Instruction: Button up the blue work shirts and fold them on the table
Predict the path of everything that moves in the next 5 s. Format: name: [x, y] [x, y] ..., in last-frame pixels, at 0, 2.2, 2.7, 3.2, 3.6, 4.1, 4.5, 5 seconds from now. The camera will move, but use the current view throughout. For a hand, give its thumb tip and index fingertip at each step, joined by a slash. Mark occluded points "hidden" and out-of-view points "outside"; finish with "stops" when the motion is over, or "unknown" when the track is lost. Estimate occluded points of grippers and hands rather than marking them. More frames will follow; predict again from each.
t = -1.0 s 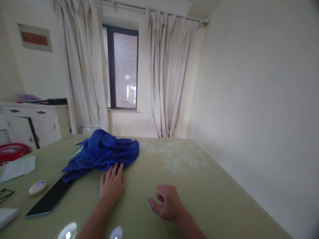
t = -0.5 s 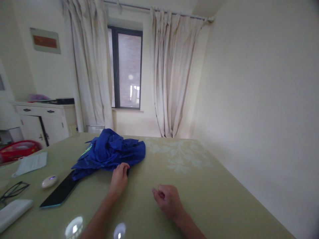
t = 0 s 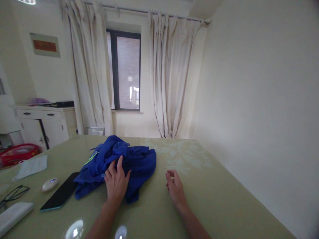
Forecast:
blue work shirt with reflective stripes: [127, 165] [165, 173] [169, 171] [182, 179] [183, 187] [179, 199] [166, 196] [175, 191]
left hand: [127, 168]/[120, 158] [146, 134]/[147, 126] unknown
right hand: [168, 173]/[166, 173] [194, 145]/[195, 145] [179, 212]/[175, 188] [229, 187]/[221, 180] [234, 217]/[216, 201] outside [189, 190]/[189, 179] [183, 186]/[182, 177]

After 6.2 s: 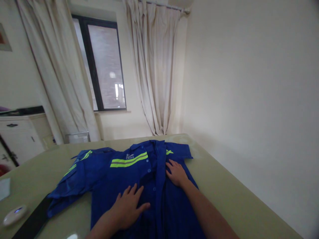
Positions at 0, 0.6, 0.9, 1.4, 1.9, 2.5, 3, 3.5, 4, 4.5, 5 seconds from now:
blue work shirt with reflective stripes: [152, 185] [150, 182] [153, 177] [149, 167] [149, 172] [148, 175] [146, 178] [146, 178] [147, 179] stops
left hand: [147, 199]/[143, 184] [147, 183]/[145, 171] [146, 177]/[146, 168] [130, 200]/[129, 190] [122, 174]/[120, 183] [154, 195]/[157, 199] [160, 209]/[157, 207] [153, 202]/[153, 209] [151, 188]/[150, 193] [153, 191]/[152, 193] [151, 195]/[155, 192]
right hand: [166, 170]/[165, 163] [164, 164]/[163, 165] [154, 213]/[154, 191] [152, 190]/[152, 176] [166, 166]/[167, 172] [180, 160]/[180, 159] [180, 160]/[180, 158] [164, 174]/[163, 172] [158, 177]/[156, 176] [156, 179]/[156, 176] [152, 189]/[152, 188]

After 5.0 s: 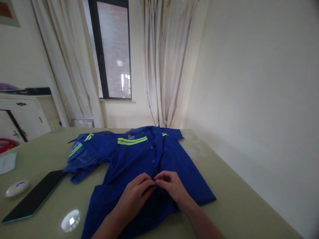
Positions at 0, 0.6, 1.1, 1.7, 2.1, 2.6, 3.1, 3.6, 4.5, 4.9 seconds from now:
left hand: [153, 187]/[157, 185] [152, 183]/[155, 183] [152, 181]/[152, 182] [152, 184]/[150, 185] [153, 182]/[150, 182] [153, 179]/[150, 179] [160, 206]/[162, 190] [159, 219]/[168, 219] [156, 186]/[158, 185] [156, 184]/[163, 177]
right hand: [154, 181]/[154, 180] [153, 184]/[152, 181] [155, 187]/[152, 187] [155, 191]/[154, 189] [156, 190]/[157, 184] [154, 186]/[158, 187] [167, 174]/[169, 171] [166, 172]/[171, 180] [161, 174]/[163, 179] [159, 176]/[161, 180]

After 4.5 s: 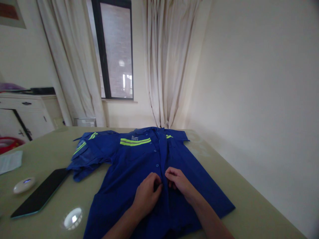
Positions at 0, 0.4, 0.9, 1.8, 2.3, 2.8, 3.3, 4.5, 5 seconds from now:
left hand: [159, 185]/[161, 185] [159, 184]/[165, 177] [158, 185]/[164, 179] [154, 185]/[159, 185] [154, 184]/[157, 185] [153, 181]/[156, 182] [153, 179]/[156, 182] [150, 182]/[154, 182] unknown
right hand: [164, 174]/[166, 178] [162, 175]/[164, 180] [160, 176]/[163, 181] [158, 186]/[160, 181] [163, 185]/[157, 183] [160, 182]/[156, 182] [157, 178]/[155, 184] [162, 180]/[160, 176] [210, 218]/[205, 221]

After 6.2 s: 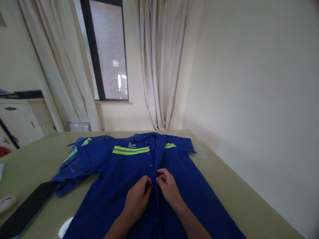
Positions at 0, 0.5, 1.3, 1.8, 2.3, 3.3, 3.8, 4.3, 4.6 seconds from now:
blue work shirt with reflective stripes: [152, 181] [152, 181] [152, 181] [151, 181] [152, 181] [151, 181] [152, 186] [150, 192] [150, 190]
left hand: [149, 186]/[152, 185] [150, 184]/[151, 186] [149, 186]/[153, 187] [149, 185]/[152, 186] [149, 184]/[153, 186] [149, 181]/[149, 183] [150, 184]/[154, 184] [149, 205]/[150, 188] [147, 185]/[148, 182]
right hand: [158, 177]/[156, 173] [155, 183]/[160, 184] [157, 186]/[156, 185] [154, 186]/[153, 185] [153, 184]/[153, 185] [152, 185]/[153, 186] [155, 182]/[154, 186] unknown

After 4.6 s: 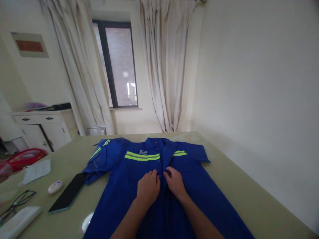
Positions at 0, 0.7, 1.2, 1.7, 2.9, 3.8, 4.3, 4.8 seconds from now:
blue work shirt with reflective stripes: [160, 185] [162, 183] [163, 182] [163, 182] [164, 184] [162, 191] stops
left hand: [157, 180]/[158, 178] [160, 177]/[162, 178] [161, 175]/[164, 177] [160, 175]/[163, 178] [160, 177]/[164, 175] [157, 182]/[159, 182] [158, 174]/[161, 175] [158, 176]/[161, 178]

